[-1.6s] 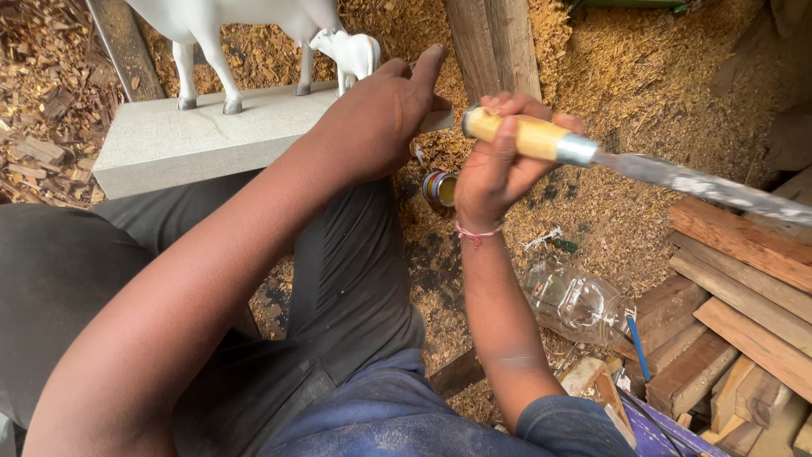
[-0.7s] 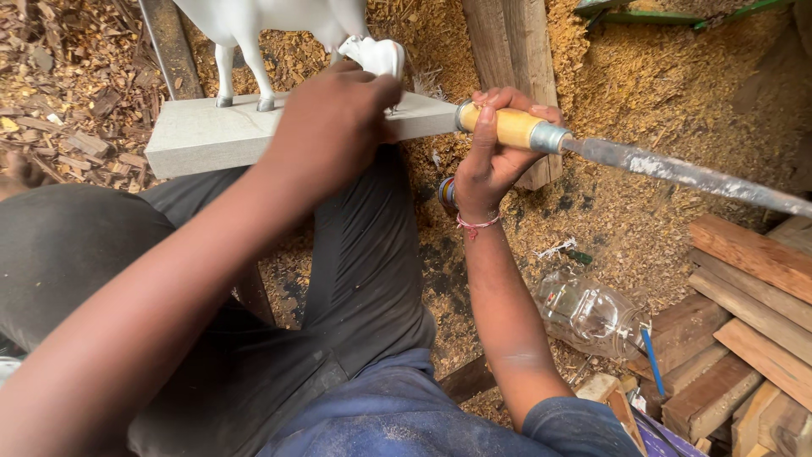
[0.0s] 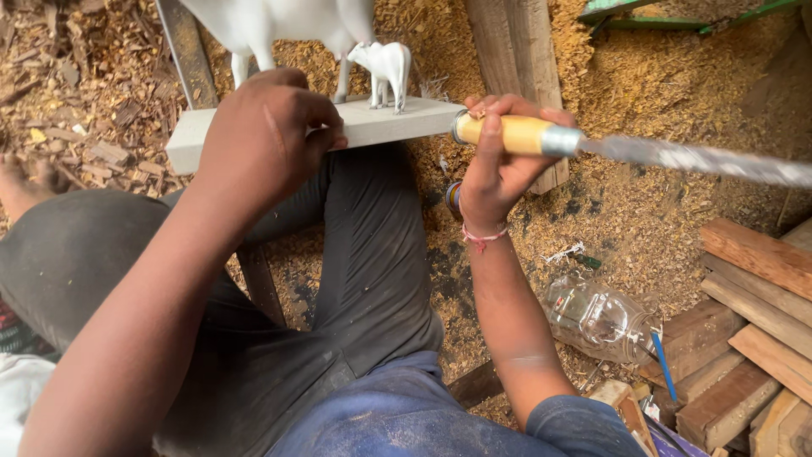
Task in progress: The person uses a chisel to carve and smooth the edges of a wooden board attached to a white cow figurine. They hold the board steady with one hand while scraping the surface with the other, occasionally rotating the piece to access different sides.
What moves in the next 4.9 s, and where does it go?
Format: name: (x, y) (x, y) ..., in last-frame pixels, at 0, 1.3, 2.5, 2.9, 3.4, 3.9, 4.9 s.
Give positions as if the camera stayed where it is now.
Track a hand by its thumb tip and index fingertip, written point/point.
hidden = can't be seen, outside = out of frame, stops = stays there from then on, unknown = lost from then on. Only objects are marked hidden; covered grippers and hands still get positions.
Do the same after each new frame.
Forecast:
long metal file with yellow wooden handle: (629, 150) (539, 179) (448, 109) (387, 83) (314, 137) (332, 146) (393, 133)
white cow and calf figurine on a board: (311, 53) (290, 59) (279, 76) (277, 66) (264, 66) (266, 76) (265, 80)
left hand: (335, 135)/(330, 125) (309, 148)/(321, 130) (240, 166)/(252, 125) (229, 178)/(248, 127) (220, 168)/(245, 121) (214, 167)/(241, 124) (209, 155)/(234, 129)
right hand: (493, 119)/(540, 109) (364, 149)/(409, 135) (278, 149)/(311, 120) (234, 149)/(257, 118) (179, 167)/(205, 146) (202, 167)/(227, 150) (236, 154)/(267, 132)

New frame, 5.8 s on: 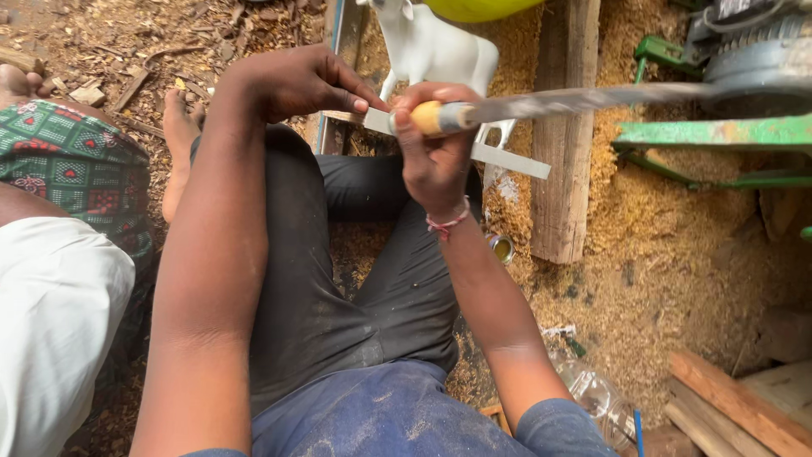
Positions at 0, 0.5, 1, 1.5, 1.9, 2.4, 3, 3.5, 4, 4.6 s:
long metal file with yellow wooden handle: (527, 105) (581, 151) (616, 178) (586, 161) (612, 168) (623, 180) (673, 220) (661, 193) (670, 184) (684, 211)
white cow and calf figurine on a board: (439, 76) (436, 83) (444, 82) (452, 84) (455, 85) (466, 83) (469, 78) (469, 79) (464, 78) (463, 83)
left hand: (363, 113)/(381, 109) (364, 115)/(372, 106) (374, 117)/(383, 109) (422, 124)/(370, 99) (430, 137)/(387, 110) (466, 142)/(429, 115) (471, 146)/(435, 115) (497, 151)/(459, 126) stops
right hand: (398, 115)/(435, 95) (449, 133)/(487, 124) (490, 139)/(522, 135) (468, 132)/(508, 127) (497, 133)/(533, 127) (517, 142)/(553, 140) (566, 160)/(599, 168) (563, 150)/(593, 151) (573, 149)/(606, 150) (582, 160)/(613, 164)

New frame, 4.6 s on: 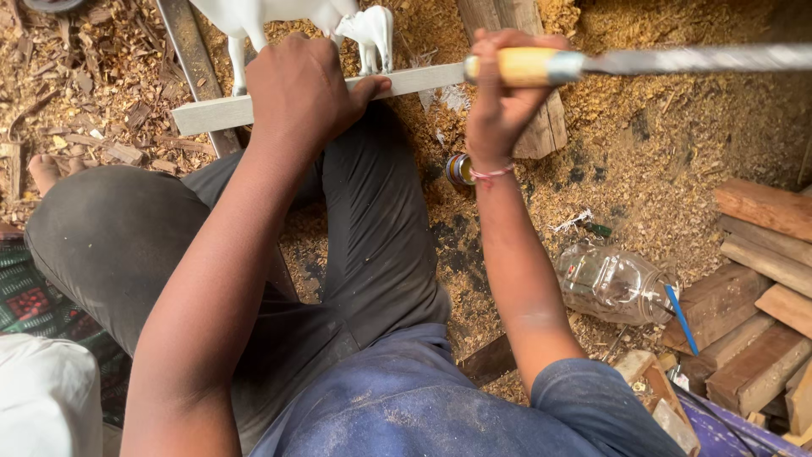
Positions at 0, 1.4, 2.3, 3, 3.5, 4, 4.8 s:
long metal file with yellow wooden handle: (634, 61) (624, 39) (595, 18) (521, 25) (480, 30) (501, 33) (473, 30)
white cow and calf figurine on a board: (298, 23) (301, 23) (278, 2) (285, 14) stops
left hand: (385, 85)/(319, 74) (384, 78)/(318, 71) (387, 78)/(326, 72) (388, 82)/(334, 80) (385, 80)/(333, 75) stops
right hand: (483, 50)/(524, 37) (475, 50)/(513, 35) (465, 34)/(500, 24) (464, 79)/(486, 43) (436, 93)/(458, 54) (452, 96)/(476, 58) (440, 99)/(457, 58)

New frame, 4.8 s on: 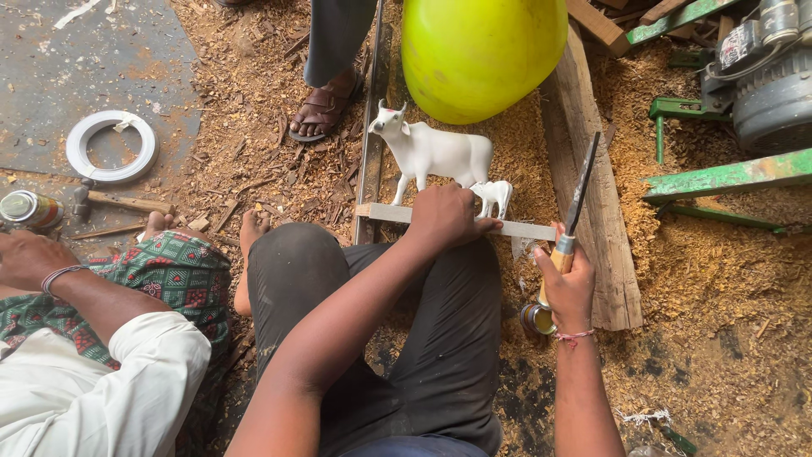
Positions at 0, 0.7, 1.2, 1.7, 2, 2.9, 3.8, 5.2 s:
long metal file with yellow wooden handle: (574, 212) (572, 211) (714, 253) (699, 242) (680, 241) (667, 242) (659, 235) (658, 248)
right hand: (537, 252)/(557, 227) (535, 249)/(554, 223) (633, 235)/(635, 233) (602, 220)/(614, 218) (587, 225)/(603, 221) (577, 222)/(588, 216) (569, 217)/(582, 214) (552, 231)/(577, 226)

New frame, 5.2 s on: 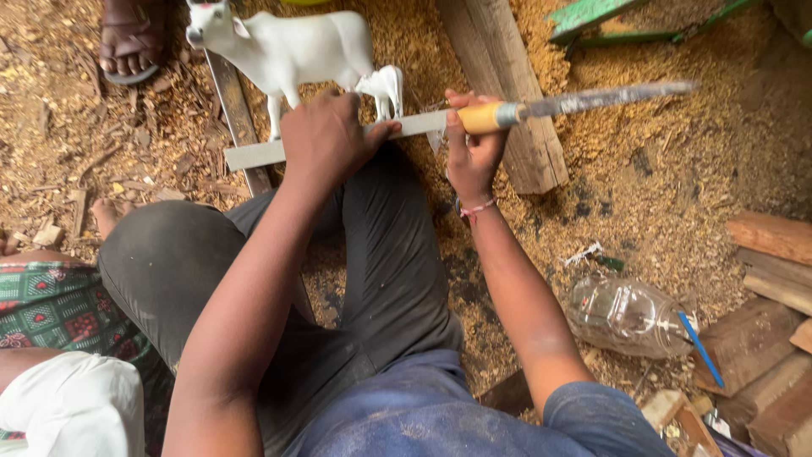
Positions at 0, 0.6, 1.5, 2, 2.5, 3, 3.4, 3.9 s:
long metal file with yellow wooden handle: (561, 104) (484, 78) (473, 101) (547, 56) (606, 42) (560, 20) (601, 39) (592, 34)
white cow and calf figurine on a board: (322, 80) (311, 78) (298, 82) (294, 85) (321, 87) (306, 75) (315, 76) (309, 70)
left hand: (394, 131)/(344, 122) (384, 121)/(361, 104) (361, 130)/(350, 110) (357, 131)/(348, 111) (358, 134)/(351, 111) (357, 126)/(356, 118) stops
right hand: (453, 118)/(477, 104) (441, 115)/(446, 92) (436, 120)/(436, 95) (469, 95)/(486, 66) (502, 72)/(514, 50) (461, 66)/(480, 45) (492, 71)/(513, 51) (485, 71)/(526, 40)

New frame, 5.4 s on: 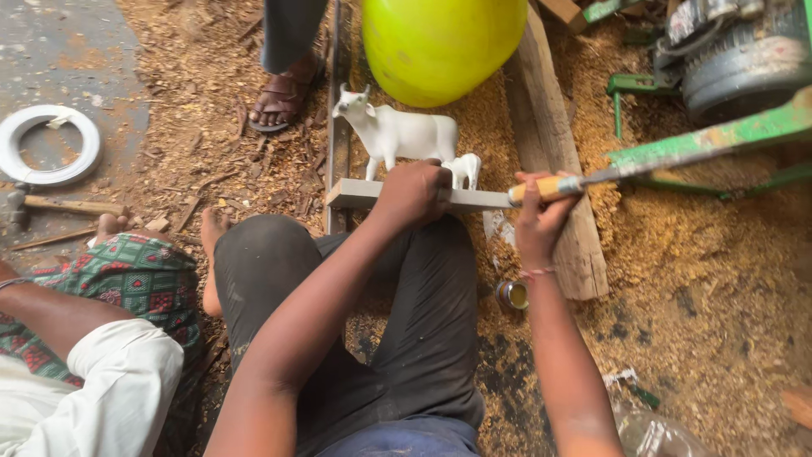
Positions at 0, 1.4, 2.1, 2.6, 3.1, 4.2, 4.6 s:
long metal file with yellow wooden handle: (622, 170) (537, 169) (489, 158) (470, 180) (453, 144) (405, 141) (432, 143)
white cow and calf figurine on a board: (412, 155) (411, 152) (406, 156) (407, 166) (398, 149) (383, 145) (389, 148)
left hand: (440, 191)/(440, 186) (375, 182)/(374, 171) (358, 196)/(365, 182) (352, 194)/(356, 182) (342, 186)/(359, 174) (341, 190)/(348, 179) (341, 181)/(346, 183)
right hand: (529, 177)/(556, 168) (463, 180)/(485, 171) (408, 183)/(431, 166) (398, 196)/(416, 182) (359, 180)/(382, 156) (338, 181)/(355, 159) (358, 178)/(377, 158)

